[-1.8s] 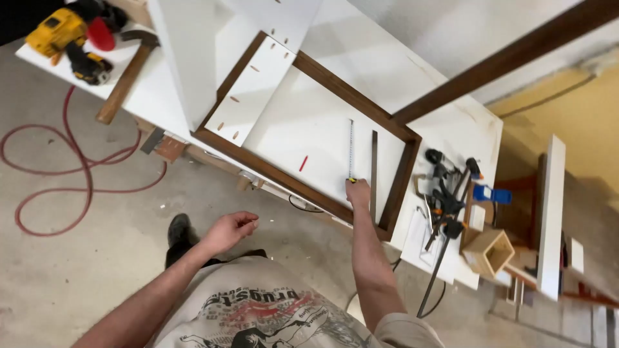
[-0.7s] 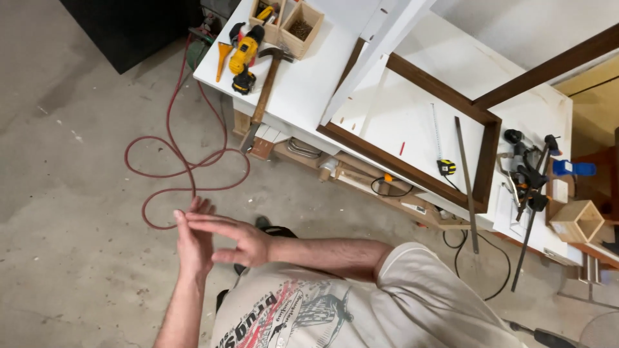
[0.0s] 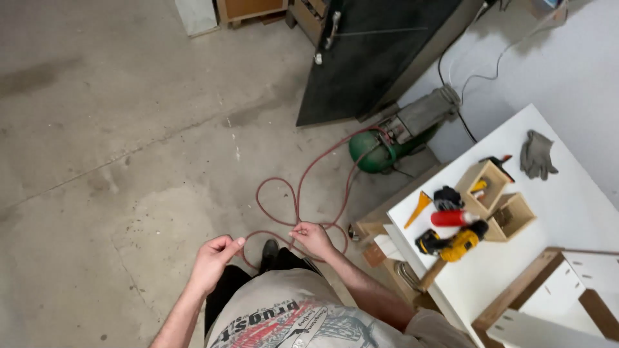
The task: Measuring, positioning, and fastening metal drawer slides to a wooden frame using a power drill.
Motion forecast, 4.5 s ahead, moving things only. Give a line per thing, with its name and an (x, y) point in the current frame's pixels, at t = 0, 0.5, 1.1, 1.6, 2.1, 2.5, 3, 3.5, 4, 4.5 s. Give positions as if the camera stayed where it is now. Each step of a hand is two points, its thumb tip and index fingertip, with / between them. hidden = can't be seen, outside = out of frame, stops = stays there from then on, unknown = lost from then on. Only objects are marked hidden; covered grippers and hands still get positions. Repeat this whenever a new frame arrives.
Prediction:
black drawer slide with ball bearings: hidden hidden hidden hidden hidden hidden outside outside outside (240, 32)
black drawer slide: hidden hidden hidden hidden hidden hidden outside outside outside (240, 32)
clear plastic sleeve: hidden hidden hidden hidden hidden hidden outside outside outside (241, 37)
left hand: (242, 240)/(232, 258) (181, 77)/(183, 85) outside outside outside outside outside outside outside (241, 35)/(237, 40)
right hand: (290, 233)/(294, 236) (242, 52)/(245, 62) outside outside outside outside outside outside outside (214, 31)/(221, 42)

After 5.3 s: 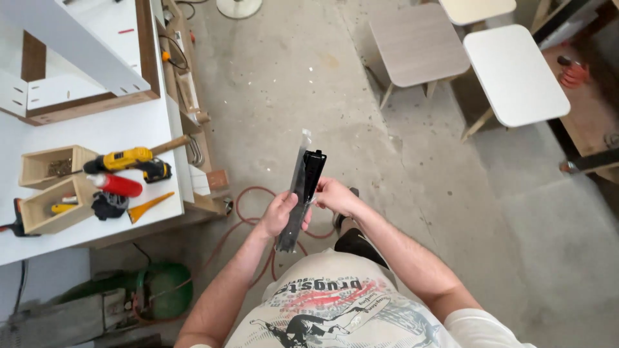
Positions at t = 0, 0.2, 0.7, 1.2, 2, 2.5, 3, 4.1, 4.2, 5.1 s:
black drawer slide with ball bearings: (302, 198) (303, 136) (287, 18) outside outside outside outside stops
black drawer slide: (302, 198) (303, 136) (287, 18) outside outside outside outside stops
clear plastic sleeve: (296, 191) (297, 137) (284, 32) outside outside outside outside outside outside outside
left hand: (298, 189)/(304, 207) (296, 113)/(311, 139) outside/(297, 28) outside outside outside outside outside outside outside
right hand: (309, 200)/(311, 196) (327, 102)/(320, 92) outside outside outside outside outside outside outside outside

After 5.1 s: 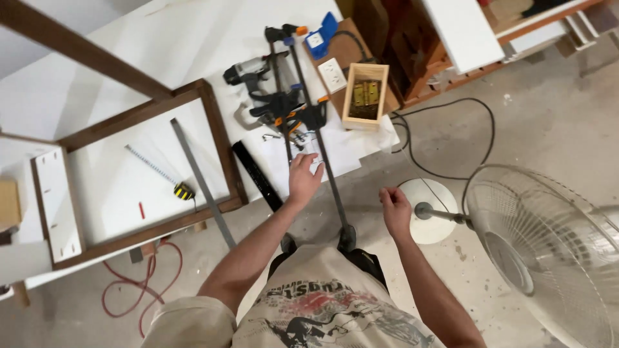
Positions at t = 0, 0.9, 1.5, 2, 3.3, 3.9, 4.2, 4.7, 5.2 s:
black drawer slide with ball bearings: (259, 180) (280, 172) (294, 169) (269, 200) outside outside outside (189, 204) (127, 258)
black drawer slide: (259, 180) (277, 165) (360, 94) (362, 92) (337, 117) stops
narrow black inner slide rail: hidden hidden hidden hidden outside outside outside outside (39, 260)
left hand: (322, 164)/(317, 156) (291, 187)/(271, 174) (309, 198)/(295, 182) (268, 217)/(273, 209) outside outside/(160, 344) (170, 336)/(156, 313) (198, 229)/(185, 216) (152, 241)/(138, 237)
right hand: (384, 190)/(381, 193) (316, 192)/(309, 187) (350, 99)/(368, 84) (352, 99)/(373, 78) outside outside outside unknown

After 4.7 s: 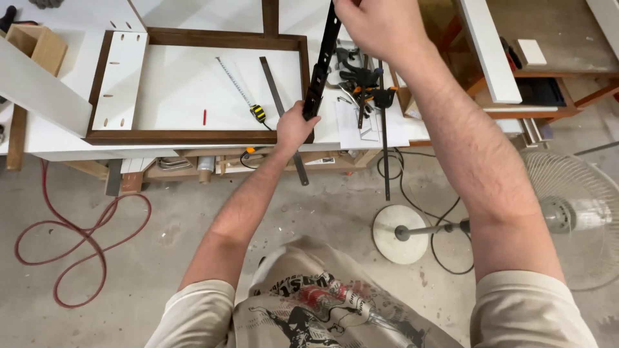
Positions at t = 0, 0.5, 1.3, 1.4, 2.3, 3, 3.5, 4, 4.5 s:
black drawer slide with ball bearings: (314, 97) (321, 82) (312, 83) (312, 82) (310, 82) (313, 76) (321, 74) (316, 78) (312, 79)
narrow black inner slide rail: (319, 64) (337, 23) (327, 29) (327, 28) (319, 27) (321, 24) (342, 12) (333, 19) (327, 20)
left hand: (318, 117)/(305, 106) (323, 89)/(314, 81) (318, 61)/(312, 58) (317, 61)/(310, 58) (309, 59)/(302, 56) (324, 99)/(307, 78) (325, 100)/(313, 84) (322, 56)/(317, 52) (319, 55)/(311, 61)

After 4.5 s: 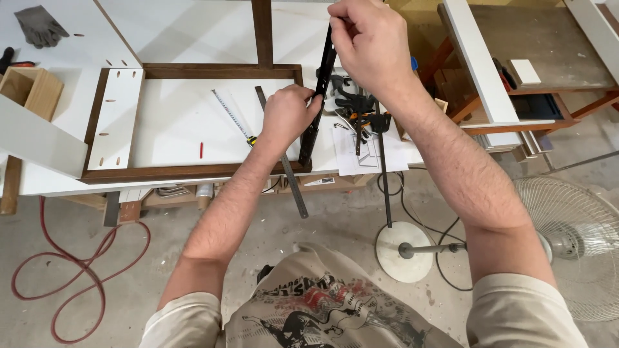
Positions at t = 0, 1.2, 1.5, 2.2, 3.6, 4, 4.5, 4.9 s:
black drawer slide with ball bearings: (312, 126) (324, 127) (307, 131) (291, 182) (321, 176) (306, 198) (228, 284) (143, 336)
narrow black inner slide rail: (326, 66) (436, 99) (461, 107) (390, 149) (396, 153) stops
left hand: (318, 97)/(311, 102) (329, 141)/(317, 127) (319, 136)/(308, 124) (275, 181)/(267, 167) (302, 189)/(287, 166) (285, 212)/(272, 187) (167, 315)/(200, 309) outside/(140, 337)

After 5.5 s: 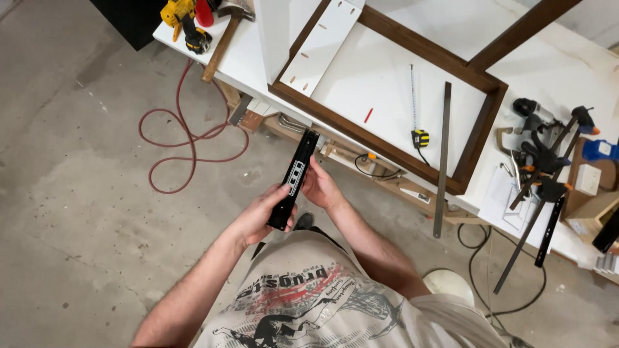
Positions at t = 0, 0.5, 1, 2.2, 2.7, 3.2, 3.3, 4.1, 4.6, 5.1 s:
black drawer slide with ball bearings: (294, 180) (304, 130) (307, 73) (300, 62) (300, 62) hidden hidden hidden hidden hidden
left hand: (291, 187)/(297, 193) (308, 169)/(298, 146) (239, 132)/(247, 136) (219, 116)/(219, 93) outside/(58, 75) outside outside outside outside outside
right hand: (310, 158)/(295, 158) (290, 138)/(302, 143) (292, 77)/(310, 84) (222, 89)/(198, 96) (55, 136)/(36, 98) outside outside outside outside outside

